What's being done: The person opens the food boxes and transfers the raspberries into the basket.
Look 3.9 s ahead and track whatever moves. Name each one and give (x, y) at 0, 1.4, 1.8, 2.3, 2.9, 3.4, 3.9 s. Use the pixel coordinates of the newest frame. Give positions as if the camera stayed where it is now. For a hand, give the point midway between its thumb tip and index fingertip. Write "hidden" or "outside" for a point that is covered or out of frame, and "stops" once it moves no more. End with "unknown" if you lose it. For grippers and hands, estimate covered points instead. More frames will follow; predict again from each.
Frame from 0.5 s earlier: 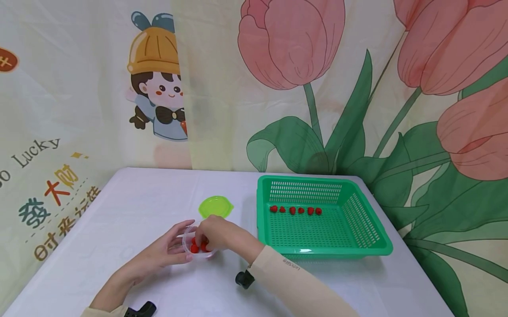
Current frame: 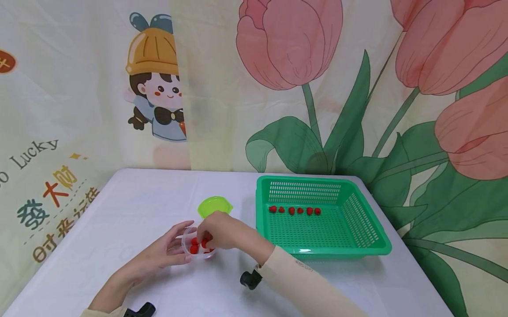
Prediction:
red raspberry: (205, 243) (302, 189) (317, 195) (325, 204) (324, 209) stops
right hand: (191, 244) (287, 190) (302, 195) (311, 203) (309, 207) stops

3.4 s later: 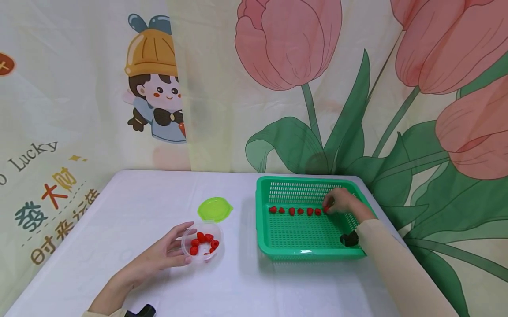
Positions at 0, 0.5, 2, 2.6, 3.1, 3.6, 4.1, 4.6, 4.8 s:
right hand: (311, 209) (311, 209) (218, 217) (194, 232) (189, 237) (187, 239) stops

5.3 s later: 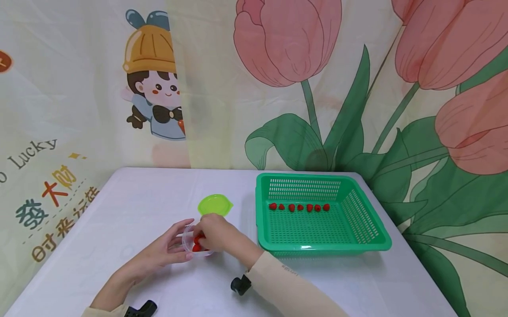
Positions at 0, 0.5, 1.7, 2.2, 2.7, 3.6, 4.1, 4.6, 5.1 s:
red raspberry: (197, 240) (198, 242) (298, 186) (320, 192) (330, 197) (334, 205) stops
right hand: (185, 237) (185, 241) (283, 186) (305, 191) (314, 196) (319, 204) (319, 205) (304, 190) (260, 195)

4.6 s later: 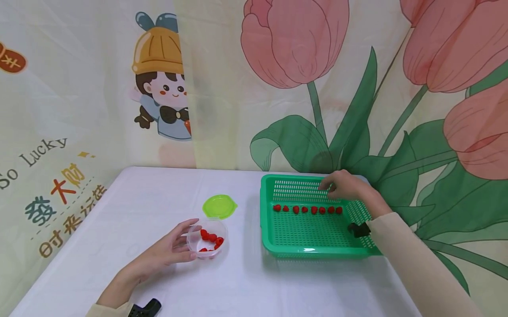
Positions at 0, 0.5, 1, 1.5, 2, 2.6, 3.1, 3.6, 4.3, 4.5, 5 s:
red raspberry: (203, 250) (203, 250) (203, 250) (203, 250) (203, 250) (203, 250) (203, 250) (201, 249) (200, 249) (201, 247) (207, 238)
right hand: (309, 192) (265, 196) (219, 217) (197, 233) (190, 242) (188, 247) (189, 249) (189, 250) (188, 248) (188, 246) (197, 235)

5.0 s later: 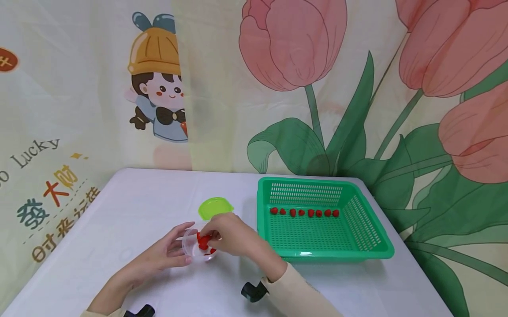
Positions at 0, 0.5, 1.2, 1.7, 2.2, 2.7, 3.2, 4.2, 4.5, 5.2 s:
red raspberry: (203, 241) (248, 214) (278, 217) (278, 224) (276, 227) (275, 231) stops
right hand: (193, 238) (234, 216) (265, 217) (263, 222) (262, 226) (261, 229) (262, 229) (253, 213) (236, 213) (199, 231)

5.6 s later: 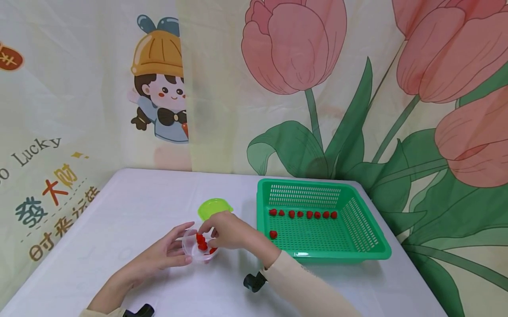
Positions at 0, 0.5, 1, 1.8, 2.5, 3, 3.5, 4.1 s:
red raspberry: (202, 246) (202, 246) (202, 246) (201, 249) (211, 235) (245, 221) (269, 212) (285, 221)
right hand: (191, 238) (188, 243) (188, 246) (186, 249) (199, 235) (231, 221) (255, 213) (270, 220)

